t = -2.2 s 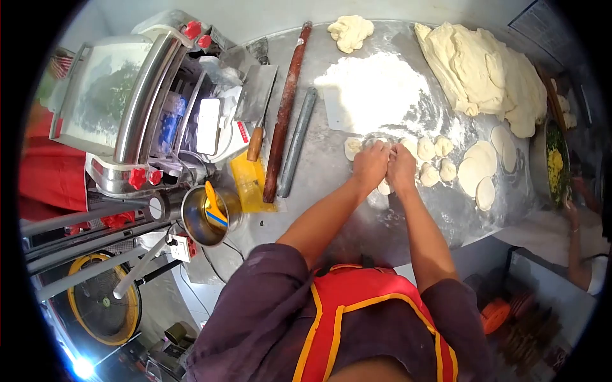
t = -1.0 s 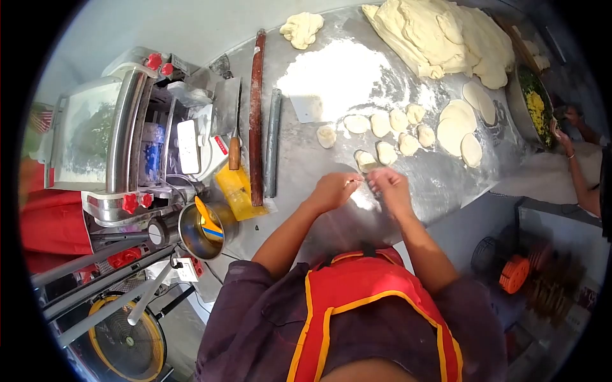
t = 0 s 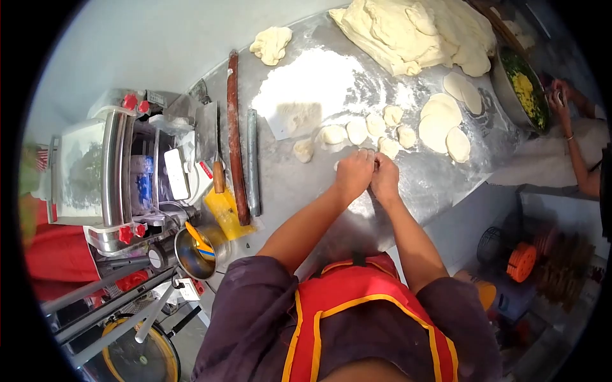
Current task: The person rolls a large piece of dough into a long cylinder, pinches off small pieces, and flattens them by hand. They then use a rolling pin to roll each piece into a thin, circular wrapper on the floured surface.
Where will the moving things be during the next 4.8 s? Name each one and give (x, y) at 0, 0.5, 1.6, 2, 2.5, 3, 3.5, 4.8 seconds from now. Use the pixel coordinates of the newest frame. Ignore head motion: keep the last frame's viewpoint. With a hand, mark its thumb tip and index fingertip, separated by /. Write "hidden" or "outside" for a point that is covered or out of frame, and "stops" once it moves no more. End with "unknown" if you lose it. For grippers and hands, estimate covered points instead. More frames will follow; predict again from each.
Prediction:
left hand: (367, 165)/(369, 157) (376, 172)/(372, 159) (367, 169)/(359, 169) (387, 155)/(391, 148) (375, 134)/(383, 146) (343, 172)/(353, 172) (334, 158)/(340, 164) (343, 125)/(339, 115)
right hand: (371, 163)/(371, 161) (400, 166)/(396, 163) (390, 154)/(396, 147) (392, 151)/(394, 150) (394, 161)/(394, 153) (352, 175)/(355, 170) (343, 175)/(349, 158) (365, 104)/(364, 95)

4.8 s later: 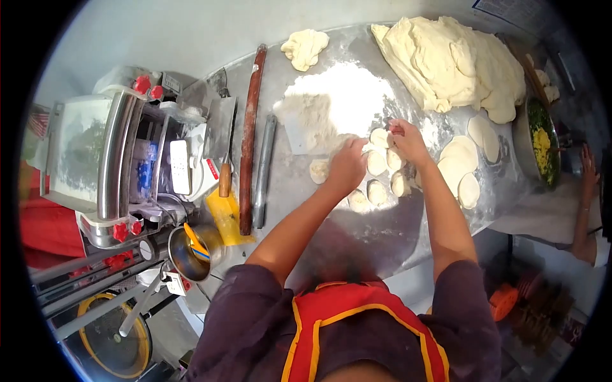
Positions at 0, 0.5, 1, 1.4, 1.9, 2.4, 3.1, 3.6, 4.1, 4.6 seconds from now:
left hand: (366, 155)/(364, 143) (380, 138)/(381, 128) (383, 136)/(383, 125) (394, 168)/(403, 150) (395, 163)/(403, 154) (399, 165)/(400, 156) (339, 203)/(340, 192) (325, 175)/(313, 157) (322, 180)/(316, 164) (322, 171)/(316, 161)
right hand: (391, 135)/(391, 124) (390, 132)/(388, 130) (394, 135)/(391, 131) (399, 164)/(406, 157) (403, 160)/(403, 157) (451, 170)/(451, 166) (382, 209)/(382, 199) (373, 200)/(372, 188) (325, 171)/(326, 170) (346, 176)/(345, 164)

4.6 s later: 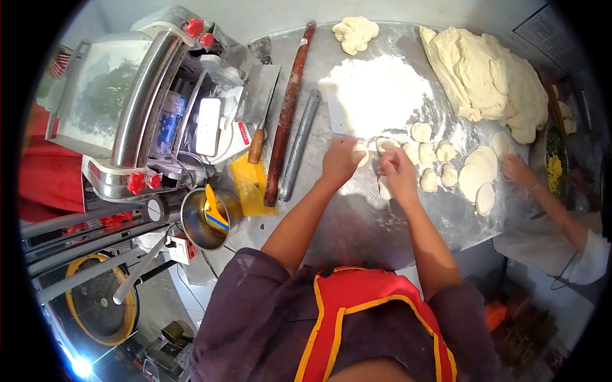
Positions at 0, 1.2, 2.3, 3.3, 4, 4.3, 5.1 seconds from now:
small dough piece: (360, 155) (362, 170) (369, 171) (367, 166) (367, 166) (367, 166) hidden
small dough piece: (387, 146) (387, 146) (387, 146) hidden (375, 146) hidden hidden
small dough piece: (411, 153) (411, 153) (411, 153) (419, 156) (438, 140) stops
small dough piece: (449, 175) (449, 175) (449, 175) (449, 175) (449, 175) (449, 175) (437, 183)
small dough piece: (421, 132) (421, 132) (421, 132) (421, 132) (428, 127) (433, 124) (449, 115)
left hand: (360, 153)/(354, 143) (353, 163)/(349, 151) (378, 169)/(372, 143) (400, 166)/(406, 143) (378, 156)/(377, 141) (381, 147)/(378, 119) (386, 182)/(386, 155)
right hand: (383, 162)/(384, 151) (399, 111)/(409, 102) (438, 145)/(447, 132) (423, 182)/(435, 161) (425, 134)/(427, 120) (415, 117)/(424, 98) (427, 175)/(442, 156)

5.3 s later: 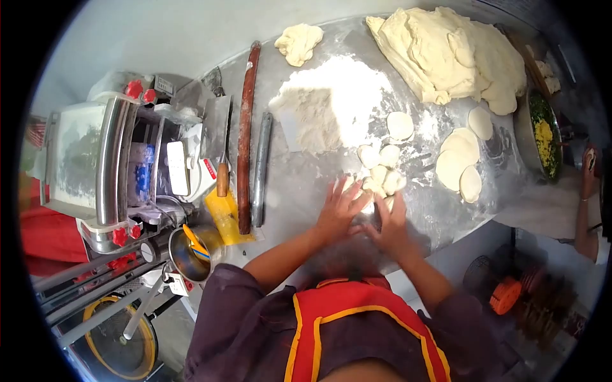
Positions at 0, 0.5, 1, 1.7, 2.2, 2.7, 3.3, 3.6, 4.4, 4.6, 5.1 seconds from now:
small dough piece: hidden hidden hidden hidden hidden hidden hidden (338, 190) (315, 185) (310, 184) (310, 184)
small dough piece: (368, 156) (368, 156) (379, 128) (373, 155) hidden hidden hidden hidden hidden hidden hidden
left hand: (365, 226)/(369, 194) (376, 181)/(375, 158) (379, 160)/(379, 140) (359, 193)/(364, 174) (353, 195)/(352, 169) (337, 178)/(332, 164) (352, 168)/(358, 153) (336, 204)/(336, 179) (343, 199)/(347, 180) (360, 172)/(359, 156) (350, 186)/(346, 174)
right hand: (368, 222)/(381, 193) (373, 178)/(384, 157) (382, 157)/(387, 139) (394, 195)/(397, 175) (394, 185)/(392, 168) (365, 199)/(372, 173) (387, 161)/(389, 146) (375, 216)/(373, 203) (377, 222)/(378, 203) (417, 184)/(426, 168) (381, 202)/(388, 189)

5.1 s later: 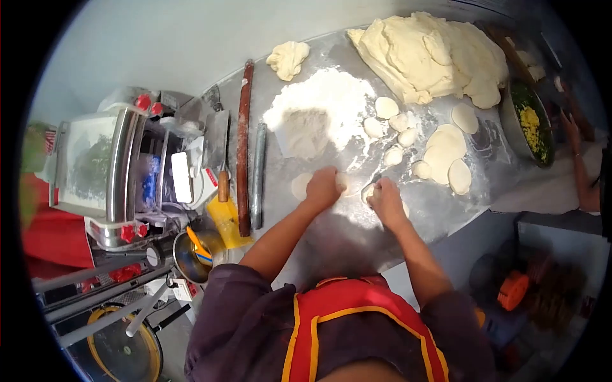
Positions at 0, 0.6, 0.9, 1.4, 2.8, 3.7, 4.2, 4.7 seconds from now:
left hand: (341, 186)/(336, 175) (354, 174)/(351, 153) (356, 177)/(355, 155) (381, 142)/(379, 121) (409, 152)/(417, 134) (388, 139)/(379, 115) (381, 131)/(369, 107) (316, 181)/(303, 162)
right hand: (372, 199)/(377, 186) (355, 176)/(362, 155) (354, 181)/(362, 161) (380, 167)/(381, 158) (396, 181)/(400, 168) (391, 156)/(409, 141) (401, 128)/(414, 114) (392, 125)/(402, 110)

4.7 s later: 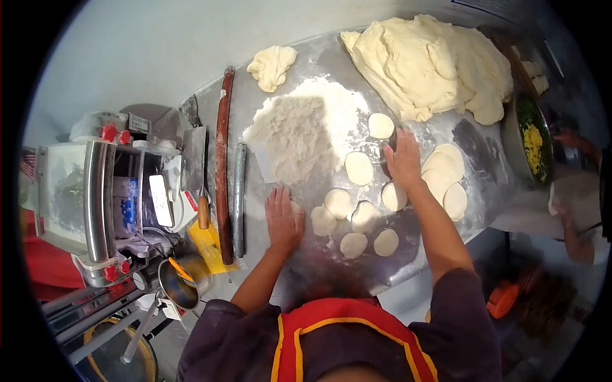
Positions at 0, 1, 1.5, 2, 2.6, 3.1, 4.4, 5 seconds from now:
grey metal rolling pin: (239, 200) (239, 200) (239, 200) (239, 200) (245, 210) (358, 254) (363, 267) (350, 237)
small dough piece: (291, 212) (291, 220) (319, 209) hidden hidden hidden hidden hidden
small dough piece: (400, 153) (395, 162) (395, 195) (400, 146) stops
left hand: (300, 210)/(286, 189) (294, 224)/(285, 213) (337, 251)/(333, 216) (348, 185)/(337, 158) (251, 229)/(241, 224) (339, 245)/(342, 238) (342, 228)/(340, 215) (337, 212)/(325, 187)
right hand: (386, 147)/(398, 130) (394, 163)/(402, 158) (363, 259)/(381, 228) (375, 180)/(391, 154) (358, 253)/(369, 230) (364, 258)/(359, 249) (373, 271)/(377, 260) (377, 223)/(393, 203)

